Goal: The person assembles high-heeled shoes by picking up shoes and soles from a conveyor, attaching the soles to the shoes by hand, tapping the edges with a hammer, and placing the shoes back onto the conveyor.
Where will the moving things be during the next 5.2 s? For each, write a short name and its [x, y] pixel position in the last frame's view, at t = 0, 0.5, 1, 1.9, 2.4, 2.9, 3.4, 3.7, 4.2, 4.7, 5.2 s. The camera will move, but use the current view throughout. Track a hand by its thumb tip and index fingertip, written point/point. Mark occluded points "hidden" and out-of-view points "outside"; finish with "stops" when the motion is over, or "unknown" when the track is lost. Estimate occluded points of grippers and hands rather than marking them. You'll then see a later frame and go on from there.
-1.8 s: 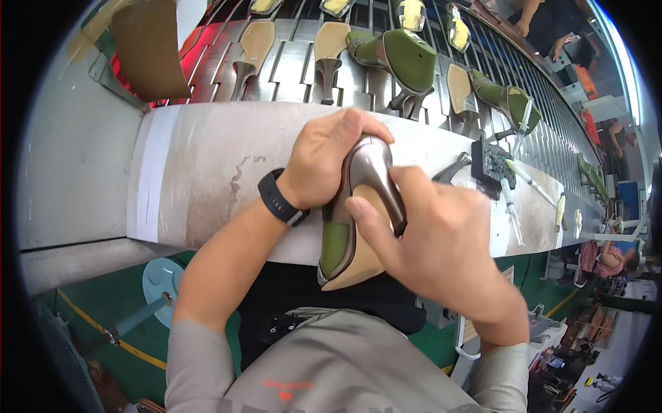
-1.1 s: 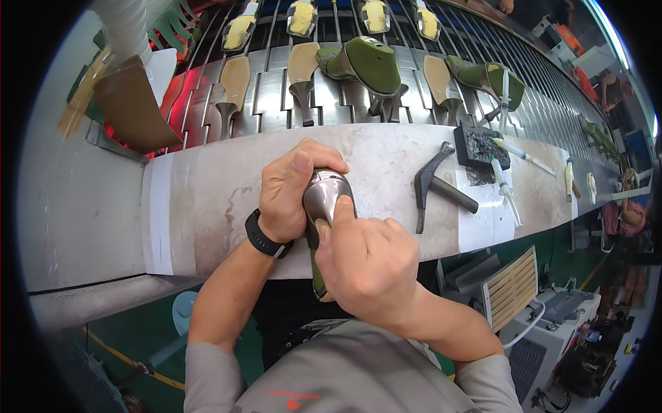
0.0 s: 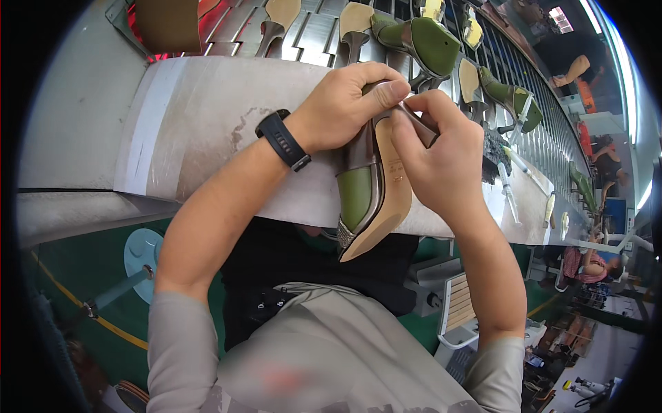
green high-heeled shoe with metallic heel: [374, 178] [371, 176] [375, 175] [363, 166] [358, 160] [356, 158] [369, 160] [372, 159] [371, 159] [375, 152] [380, 168]
cobbler's hammer: [472, 152] [472, 152] [472, 152] [472, 152] [472, 152] [472, 152] [472, 152] [472, 152] [472, 152] [472, 152] [463, 197]
left hand: [405, 83]/[406, 87] [410, 95]/[409, 91] [411, 95]/[409, 91] [342, 202]/[356, 139] [347, 204]/[357, 148] [349, 205]/[355, 159] [341, 207]/[373, 149] [340, 207]/[377, 155] [341, 206]/[377, 158] [359, 222]/[375, 155] [372, 197]/[400, 129]
right hand: [395, 118]/[411, 111] [378, 136]/[385, 129] [384, 147]/[381, 128] [375, 170]/[386, 121] [366, 182]/[374, 133] [358, 189]/[370, 137] [376, 186]/[385, 134] [376, 187]/[385, 139] [381, 188]/[387, 142] [418, 161]/[440, 129] [437, 184]/[445, 162]

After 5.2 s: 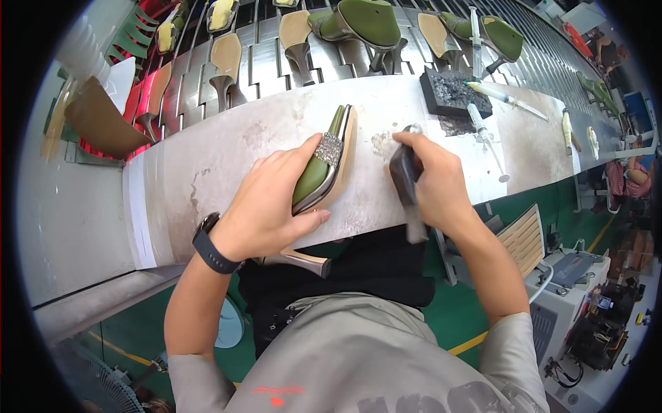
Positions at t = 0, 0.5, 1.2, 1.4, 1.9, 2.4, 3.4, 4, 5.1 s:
green high-heeled shoe with metallic heel: [312, 181] [319, 171] [321, 166] [328, 172] [329, 173] [330, 174] [308, 182] [323, 176] [304, 162]
cobbler's hammer: [405, 178] [427, 90] [410, 105] [405, 114] [397, 148] [336, 257] [315, 283] [479, 171] [383, 90]
left hand: [319, 210]/[316, 132] [324, 176]/[328, 118] [344, 171]/[332, 123] [336, 140]/[334, 122] [331, 128]/[334, 129] [327, 126]/[329, 123] [291, 177]/[292, 158] [341, 195]/[317, 123] [316, 179]/[290, 112]
right hand: [398, 165]/[395, 137] [395, 97]/[381, 90] [377, 150]/[362, 126] [377, 157]/[364, 135] [371, 179]/[368, 155] [319, 246]/[325, 216] [307, 277]/[298, 251] [486, 174]/[472, 131] [359, 91]/[357, 94]

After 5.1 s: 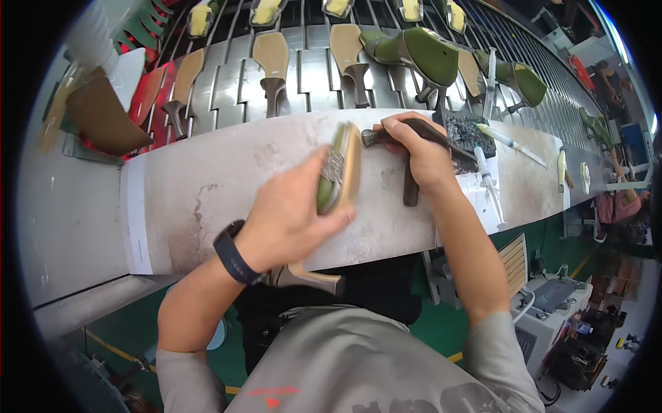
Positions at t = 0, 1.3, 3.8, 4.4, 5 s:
green high-heeled shoe with metallic heel: [333, 191] [262, 234] [269, 213] [280, 221] [276, 216]
cobbler's hammer: [419, 134] [526, 276] [382, 279] [348, 180] [321, 156]
left hand: [342, 209]/[323, 139] [382, 237]/[386, 164] [310, 268]/[304, 263] [323, 284]/[316, 277] [321, 279]/[313, 273]
right hand: [388, 125]/[383, 126] [456, 351]/[469, 228] [338, 285]/[337, 261] [306, 200]/[304, 194] [268, 172]/[279, 173]

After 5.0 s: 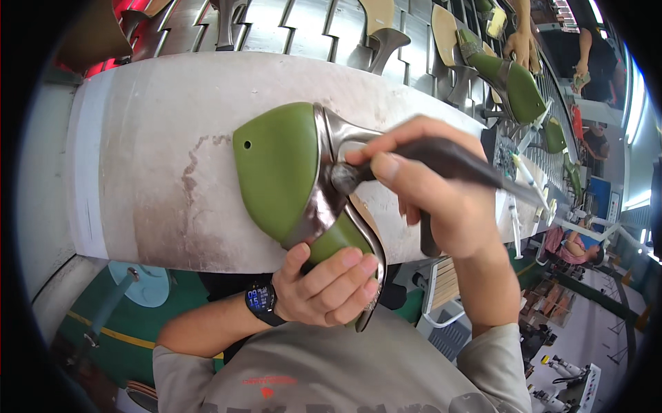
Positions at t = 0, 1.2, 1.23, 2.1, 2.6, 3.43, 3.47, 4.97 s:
green high-heeled shoe with metallic heel: [310, 196] [314, 245] [294, 258] outside outside stops
cobbler's hammer: [440, 160] [410, 199] [406, 192] [401, 204] stops
tan sole with heel: [509, 63] [509, 63] [509, 63] [509, 63] [509, 63] [516, 39] [505, 17] [323, 118]
green lasted shoe upper with yellow bottom: [496, 21] [496, 21] [496, 21] [496, 21] [496, 21] [496, 21] [496, 21] [107, 128]
left hand: [361, 282]/[368, 281] [328, 312]/[276, 266] [308, 339]/[227, 264] [291, 225]/[286, 199] [265, 228]/[261, 207] [222, 251]/[209, 243] [218, 254]/[205, 245] [119, 278]/[43, 181]
right hand: [380, 159]/[374, 158] [420, 213]/[433, 187] [426, 207]/[441, 183] [370, 2]/outside [513, 121]/[520, 102] [512, 40]/[518, 29] [505, 38]/[515, 24] [304, 148]/[301, 131]

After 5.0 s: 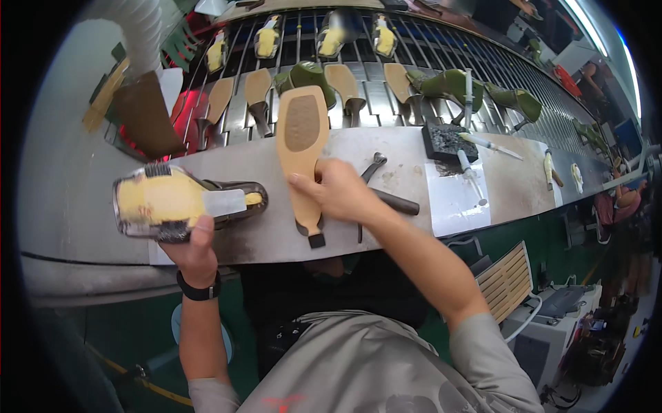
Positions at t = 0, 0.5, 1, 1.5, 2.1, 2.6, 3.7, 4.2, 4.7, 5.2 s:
cobbler's hammer: [381, 194] [381, 194] [381, 194] [381, 194] [381, 194] [353, 198] [336, 188] stops
tan sole with heel: [303, 155] [303, 164] [304, 168] [304, 168] [304, 168] [304, 168] [357, 291] [302, 278] [290, 283] [284, 285]
green lasted shoe upper with yellow bottom: [181, 201] [209, 203] [178, 227] [184, 228] [175, 209] [214, 175] [279, 188] [322, 196] [328, 236] [328, 243]
clear plastic syringe: [469, 93] [469, 93] [469, 93] [464, 87] [501, 147] [482, 144] stops
left hand: [208, 213]/[174, 175] [196, 228]/[191, 168] [187, 249]/[186, 181] [211, 256]/[185, 182] [177, 225]/[181, 163] [186, 186]/[203, 139] [174, 186]/[211, 125] [231, 214]/[261, 152] [249, 330]/[275, 196] [251, 334]/[269, 204]
right hand: [298, 171]/[300, 169] [315, 166]/[309, 192] [426, 155]/[424, 147] [455, 89]/[469, 91] [486, 146]/[493, 148] [358, 219]/[363, 181] [372, 283]/[357, 272] [289, 299]/[294, 312] [290, 302]/[282, 309] [285, 310]/[280, 318]

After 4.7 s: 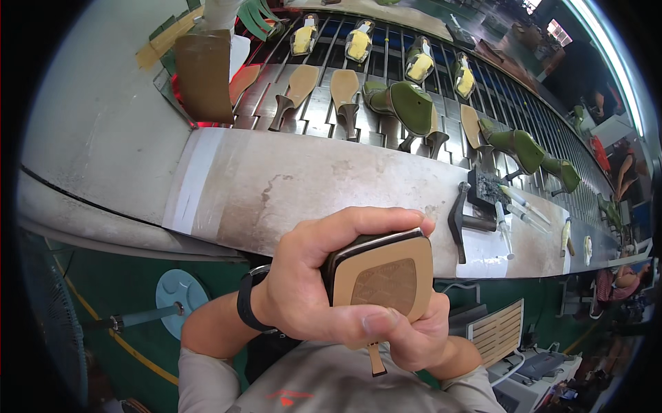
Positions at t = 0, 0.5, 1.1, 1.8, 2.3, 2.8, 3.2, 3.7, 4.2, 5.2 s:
tan sole with heel: [383, 289] [377, 290] [392, 281] [422, 238] [367, 283] [277, 301] [256, 288] [239, 280] [236, 279] [295, 253]
green lasted shoe upper with yellow bottom: [357, 248] [352, 250] [344, 263] [371, 243] [338, 246] [297, 254] [287, 249] [273, 246] [275, 244] [308, 200]
left hand: [383, 328]/[407, 212] [377, 332]/[403, 217] [385, 299]/[415, 201] [398, 181]/[427, 142] [319, 256]/[367, 205] [247, 249]/[239, 238] [254, 245]/[237, 223] [226, 231]/[219, 214] [215, 225]/[210, 213] [245, 169]/[276, 154]
right hand: [377, 306]/[362, 311] [370, 312]/[356, 319] [387, 297]/[367, 287] [430, 233]/[399, 223] [386, 289]/[370, 298] [292, 321]/[308, 321] [288, 299]/[310, 309] [278, 287]/[296, 299] [270, 288]/[298, 299] [325, 242]/[346, 180]

